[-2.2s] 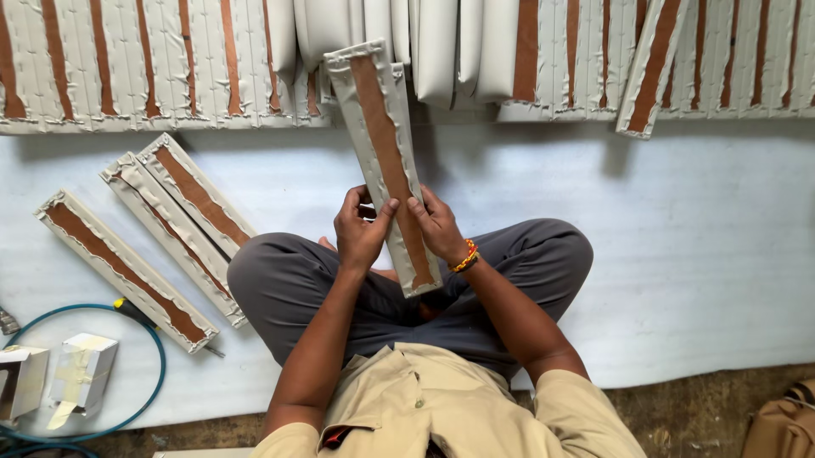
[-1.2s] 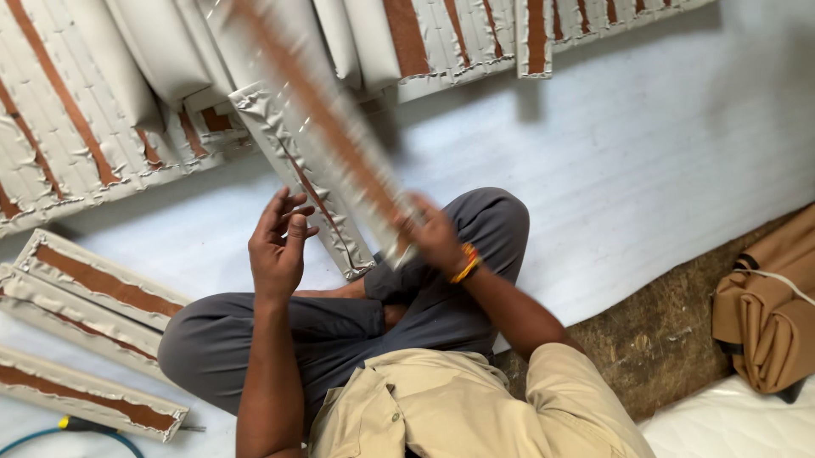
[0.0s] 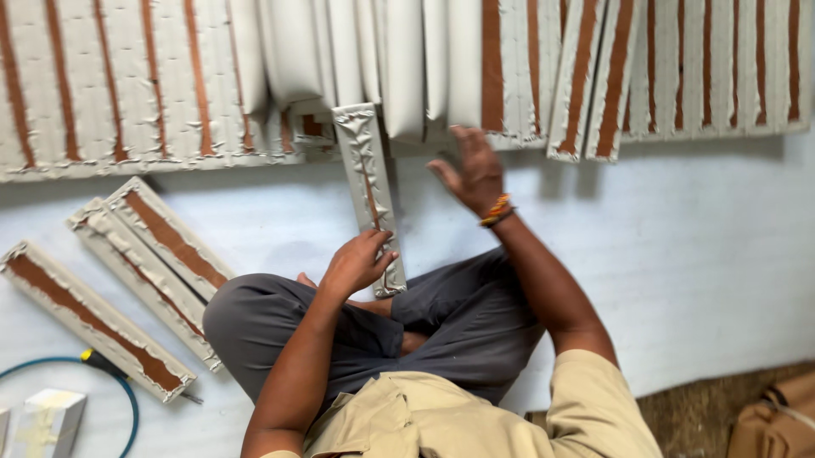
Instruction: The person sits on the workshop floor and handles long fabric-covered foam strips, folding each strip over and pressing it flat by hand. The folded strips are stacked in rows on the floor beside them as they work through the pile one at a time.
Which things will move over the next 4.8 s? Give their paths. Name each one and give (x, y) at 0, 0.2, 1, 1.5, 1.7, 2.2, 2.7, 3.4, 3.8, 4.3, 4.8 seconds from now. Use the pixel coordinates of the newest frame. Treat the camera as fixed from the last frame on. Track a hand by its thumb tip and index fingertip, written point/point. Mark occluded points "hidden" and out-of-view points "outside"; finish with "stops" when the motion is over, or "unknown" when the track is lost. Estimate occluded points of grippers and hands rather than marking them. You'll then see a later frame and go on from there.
cream padded strip with long even brown stripe: (404, 66) (399, 58) (359, 167) (347, 156) (355, 151) (339, 155) (344, 142) (318, 150) (330, 151) (365, 156) (352, 159)
cream padded strip with wavy brown stripe: (96, 322) (96, 322) (96, 322) (96, 322) (96, 322) (96, 322) (96, 322) (96, 322) (96, 322) (121, 301) (148, 285)
left hand: (395, 254)/(390, 233) (392, 247)/(384, 231) (391, 215)/(375, 182) (369, 208)/(358, 179) (373, 216)/(362, 182) (372, 210)/(356, 174) (400, 182)/(381, 146) (406, 183)/(371, 140) (324, 196)/(292, 169) (177, 279)/(99, 287) (196, 257)/(137, 260)
right hand: (433, 163)/(456, 128) (397, 141)/(412, 92) (406, 286)/(415, 254) (397, 241)/(411, 212) (385, 204)/(398, 188) (401, 191)/(403, 181) (430, 165)/(439, 167) (423, 166)/(435, 171) (422, 167)/(427, 170) (438, 177)/(442, 179) (427, 175)/(430, 176)

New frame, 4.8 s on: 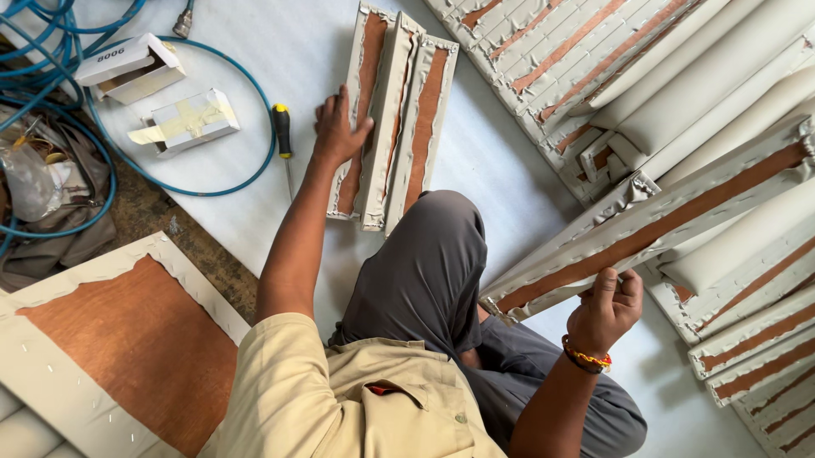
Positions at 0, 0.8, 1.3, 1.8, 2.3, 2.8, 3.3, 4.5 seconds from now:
cream padded strip with long even brown stripe: (649, 234) (458, 140) (286, 112) (299, 76) (297, 90) stops
cream padded strip with broad brown stripe: hidden hidden hidden (585, 103) (598, 67) (638, 62) (563, 162) (588, 214)
black and yellow screwdriver: (283, 132) (245, 142) (244, 151) stops
left hand: (372, 115)/(341, 73) (254, 143)/(231, 116) (280, 119)/(270, 125) (316, 78)/(294, 56) (560, 107)/(559, 69) (559, 102)/(535, 105) (532, 194)/(530, 164) (536, 248)/(553, 205)
right hand: (612, 270)/(609, 271) (451, 199)/(452, 190) (325, 256)/(329, 225) (540, 296)/(541, 286) (523, 280)/(529, 275) (558, 241)/(549, 225) (518, 251)/(512, 221) (561, 249)/(563, 246)

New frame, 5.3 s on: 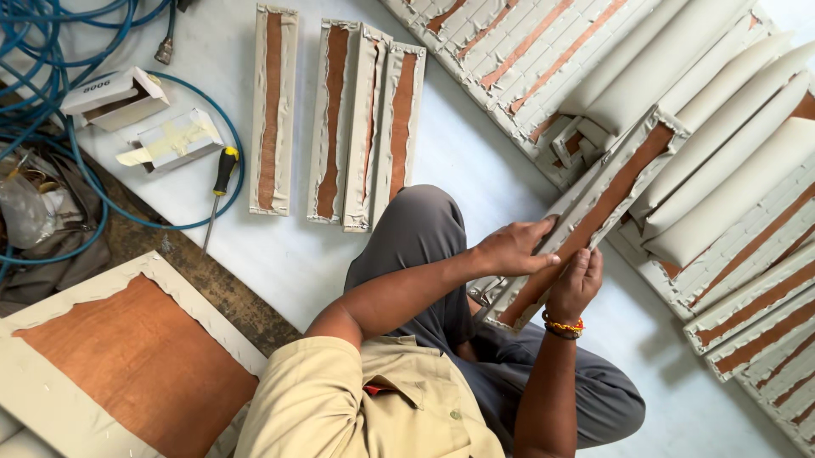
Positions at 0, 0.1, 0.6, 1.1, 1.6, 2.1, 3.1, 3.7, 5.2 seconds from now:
cream padded strip with thin brown stripe: (367, 127) (367, 127) (367, 127) (367, 127) (363, 128) (361, 131) (442, 133) (479, 177) (178, 68)
cream padded strip with broad brown stripe: (588, 223) (591, 227) (596, 240) (590, 241) (587, 243) (585, 244) (593, 237) (606, 236) (353, 124)
left hand: (557, 258)/(556, 220) (555, 245)/(557, 210) (354, 147)/(340, 132) (346, 151)/(342, 142) (354, 123)/(345, 119) (350, 150)/(338, 140) (386, 167)/(382, 160) (421, 208)/(416, 204) (207, 151)/(147, 115)
right hand: (586, 253)/(576, 243) (591, 256)/(579, 247) (597, 272)/(587, 257) (590, 273)/(578, 262) (588, 275)/(576, 263) (584, 277)/(573, 267) (589, 273)/(574, 265) (592, 276)/(579, 266) (334, 168)/(373, 131)

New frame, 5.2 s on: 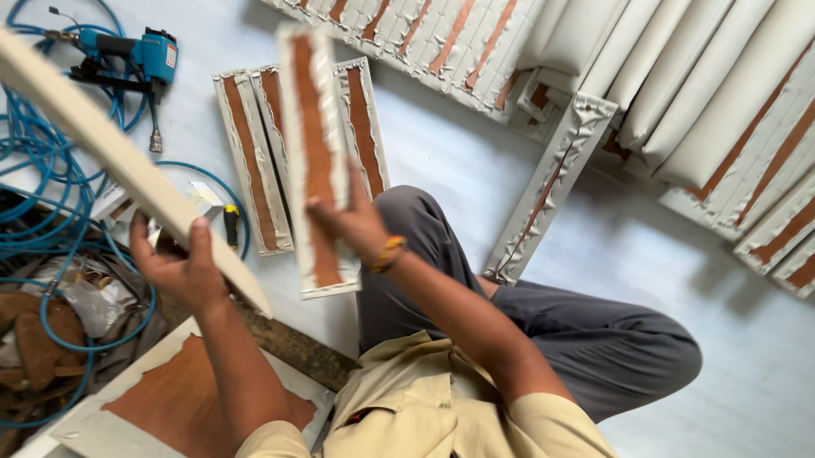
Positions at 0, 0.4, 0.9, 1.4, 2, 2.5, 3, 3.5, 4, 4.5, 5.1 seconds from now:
cream padded strip with thin brown stripe: (127, 172) (160, 169) (459, 147) outside outside outside stops
cream padded strip with broad brown stripe: (316, 159) (317, 151) (328, 148) stops
cream padded strip with tapering brown stripe: hidden hidden hidden (560, 49) (573, 46) (572, 47) (579, 193) (533, 208) (540, 217) (546, 218) (557, 234)
left hand: (203, 222)/(147, 208) (218, 224)/(168, 208) (455, 219)/(428, 165) (516, 267)/(522, 247) (575, 82)/(559, 18) (535, 131)/(531, 74) (513, 295)/(523, 237) (550, 161)/(536, 141) (540, 211)/(529, 147) (523, 217)/(523, 150) (539, 237)/(549, 168)
right hand: (314, 202)/(345, 156) (306, 210)/(333, 159) (450, 280)/(477, 224) (774, 298)/(810, 283) (794, 284)/(793, 278) (677, 235)/(677, 219) (566, 222)/(574, 196) (519, 236)/(533, 207) (530, 223)/(551, 202) (527, 229)/(572, 201) (548, 245)/(568, 216)

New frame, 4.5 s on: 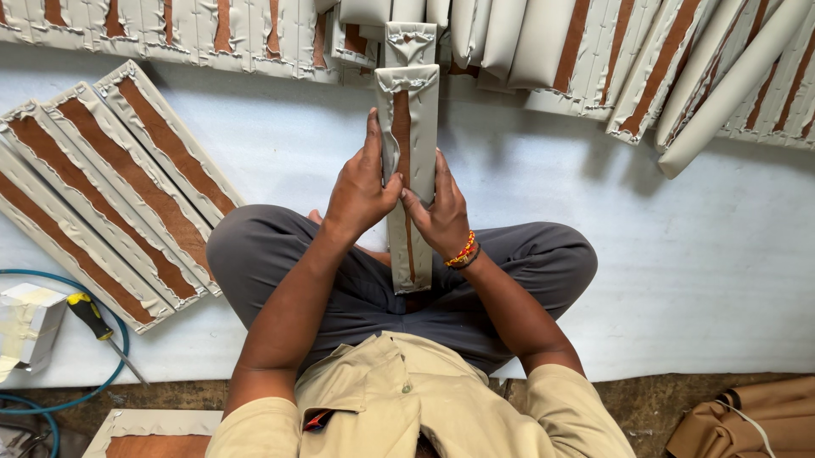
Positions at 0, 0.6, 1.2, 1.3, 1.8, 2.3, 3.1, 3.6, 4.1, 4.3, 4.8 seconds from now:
cream padded strip with tapering brown stripe: (409, 178) (423, 193) (419, 193) (418, 194) (432, 199) (434, 204) (425, 203) (427, 198) (442, 199) stops
left hand: (398, 176)/(364, 106) (417, 195)/(391, 122) (414, 194)/(387, 125) (415, 193)/(388, 127) (433, 208)/(410, 149) (433, 225)/(413, 168) (413, 222)/(400, 163) (412, 204)/(405, 146) (428, 196)/(422, 139) (431, 201)/(426, 143) (432, 202)/(426, 145)
right hand: (402, 191)/(434, 146) (430, 198)/(440, 159) (428, 200)/(436, 164) (425, 201)/(437, 163) (437, 208)/(447, 186) (437, 223)/(445, 219) (432, 224)/(440, 217) (434, 217)/(429, 198) (455, 213)/(442, 208) (461, 212)/(446, 209) (465, 212)/(451, 209)

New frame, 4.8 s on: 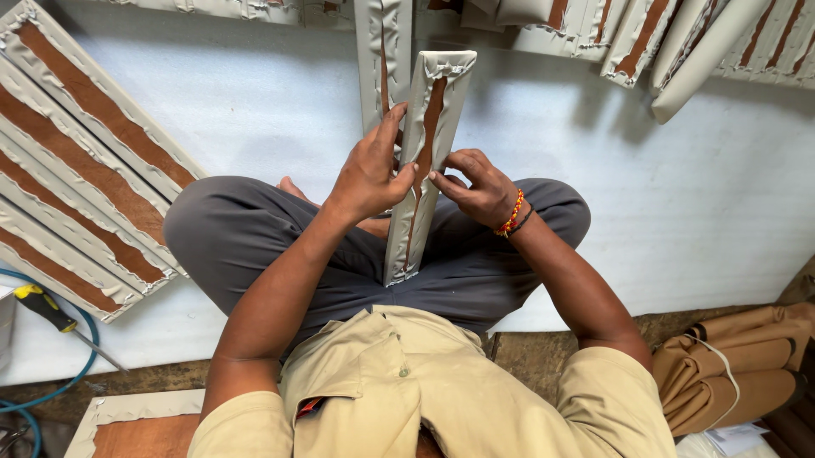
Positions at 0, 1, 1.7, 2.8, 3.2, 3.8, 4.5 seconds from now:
cream padded strip with tapering brown stripe: (424, 168) outside (157, 56) (149, 63) stops
left hand: (410, 166)/(399, 100) (309, 55)/(219, 10) (277, 69)/(244, 39) (372, 94)/(366, 88) (369, 92)/(359, 72) (358, 92)/(354, 94) (373, 102)/(370, 97)
right hand: (446, 175)/(430, 173) (360, 76)/(369, 31) (287, 126)/(286, 116) (393, 120)/(409, 89) (394, 118)/(411, 88) (386, 121)/(403, 90) (396, 115)/(414, 89)

